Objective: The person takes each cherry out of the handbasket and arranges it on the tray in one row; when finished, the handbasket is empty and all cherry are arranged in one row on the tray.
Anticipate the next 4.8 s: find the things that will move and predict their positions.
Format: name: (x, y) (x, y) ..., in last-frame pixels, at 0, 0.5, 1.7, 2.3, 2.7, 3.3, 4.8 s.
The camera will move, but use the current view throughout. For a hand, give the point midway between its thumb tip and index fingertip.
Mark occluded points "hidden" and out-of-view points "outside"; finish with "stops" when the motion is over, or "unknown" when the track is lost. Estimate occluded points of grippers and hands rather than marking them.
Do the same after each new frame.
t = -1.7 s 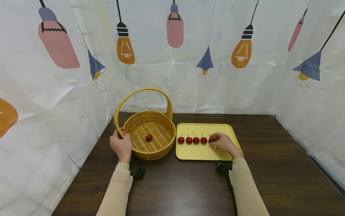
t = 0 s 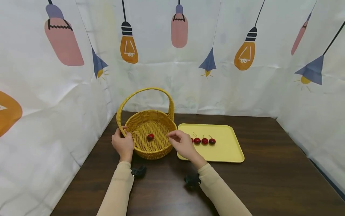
red cherry: (150, 137) (150, 137) (152, 141) (154, 137) (169, 135) (194, 130) (222, 140)
right hand: (163, 138) (146, 138) (145, 147) (145, 137) (161, 137) (187, 131) (217, 141)

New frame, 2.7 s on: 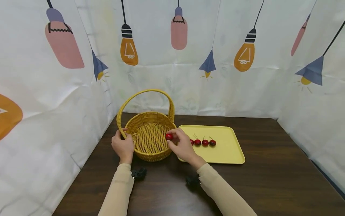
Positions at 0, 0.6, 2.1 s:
red cherry: (169, 137) (194, 132) (223, 142)
right hand: (161, 139) (187, 133) (218, 142)

